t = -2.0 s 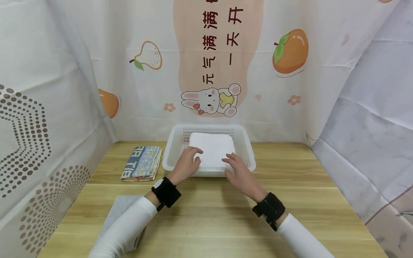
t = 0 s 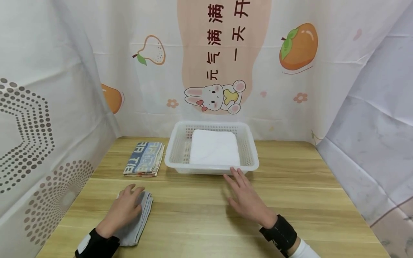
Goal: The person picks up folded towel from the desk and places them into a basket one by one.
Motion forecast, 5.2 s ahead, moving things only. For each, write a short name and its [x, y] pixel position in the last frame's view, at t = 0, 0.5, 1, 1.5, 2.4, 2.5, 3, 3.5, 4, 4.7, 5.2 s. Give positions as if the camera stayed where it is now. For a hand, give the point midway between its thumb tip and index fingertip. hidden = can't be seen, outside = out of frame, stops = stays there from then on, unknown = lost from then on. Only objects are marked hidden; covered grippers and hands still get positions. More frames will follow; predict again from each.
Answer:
folded gray towel: [128, 216] [128, 216] [128, 216] [128, 217] [138, 215] [139, 214] [145, 214] [150, 214] [154, 214] [162, 213] [167, 213]
left hand: [144, 198] [142, 202] [138, 208] [138, 213] [146, 212] [147, 212] [153, 212] [158, 212] [162, 211] [169, 211] [174, 210]

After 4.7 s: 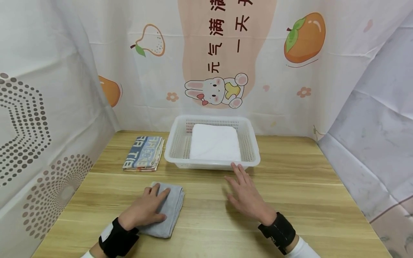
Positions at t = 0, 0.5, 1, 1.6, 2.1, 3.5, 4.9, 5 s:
folded gray towel: [162, 209] [167, 209] [169, 208] [171, 208] [172, 208] [176, 208] [180, 208] [180, 209]
left hand: [169, 205] [174, 205] [176, 205] [178, 205] [179, 205] [184, 205] [188, 204] [188, 204]

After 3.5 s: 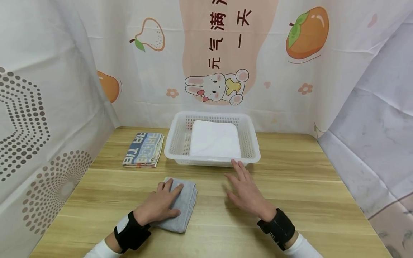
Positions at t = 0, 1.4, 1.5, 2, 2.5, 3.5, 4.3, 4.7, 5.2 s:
folded gray towel: [176, 204] [180, 205] [180, 205] [182, 204] [185, 204] [190, 205] [194, 206] [197, 207] [199, 207]
left hand: [184, 201] [188, 200] [188, 200] [191, 200] [192, 200] [198, 201] [202, 202] [205, 203] [207, 203]
right hand: [230, 184] [230, 184] [230, 184] [230, 184] [230, 185] [226, 193] [224, 199] [223, 202] [220, 208]

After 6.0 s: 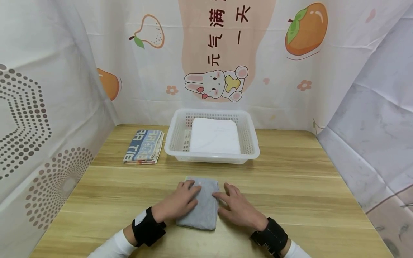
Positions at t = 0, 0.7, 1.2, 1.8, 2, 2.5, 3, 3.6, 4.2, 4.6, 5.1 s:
folded gray towel: [199, 203] [199, 203] [200, 203] [201, 203] [200, 203] [201, 201] [201, 201] [204, 200] [208, 201] [211, 202] [213, 203]
left hand: [202, 196] [196, 195] [198, 194] [198, 193] [198, 193] [197, 194] [198, 193] [200, 193] [205, 197] [208, 200] [210, 202]
right hand: [219, 203] [219, 204] [215, 204] [219, 194] [217, 195] [208, 201] [210, 199] [210, 202] [216, 203] [219, 205] [221, 207]

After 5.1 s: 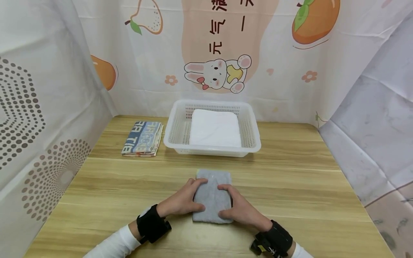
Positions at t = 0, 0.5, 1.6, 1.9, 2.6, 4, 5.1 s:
folded gray towel: [214, 196] [218, 195] [221, 173] [221, 164] [222, 148] [222, 127] [219, 124]
left hand: [210, 195] [214, 193] [216, 171] [216, 163] [218, 146] [219, 125] [216, 123]
right hand: [221, 200] [226, 200] [231, 179] [232, 169] [233, 152] [233, 129] [229, 126]

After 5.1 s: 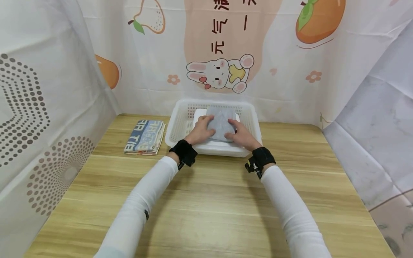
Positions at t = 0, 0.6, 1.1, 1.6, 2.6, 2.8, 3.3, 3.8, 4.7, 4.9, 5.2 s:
left hand: [218, 122] [217, 124] [218, 124] [219, 126] [221, 142] [222, 148] [221, 158] [215, 163] [192, 153] [187, 150] [181, 146]
right hand: [231, 126] [230, 128] [231, 128] [234, 130] [228, 149] [228, 153] [227, 161] [228, 164] stops

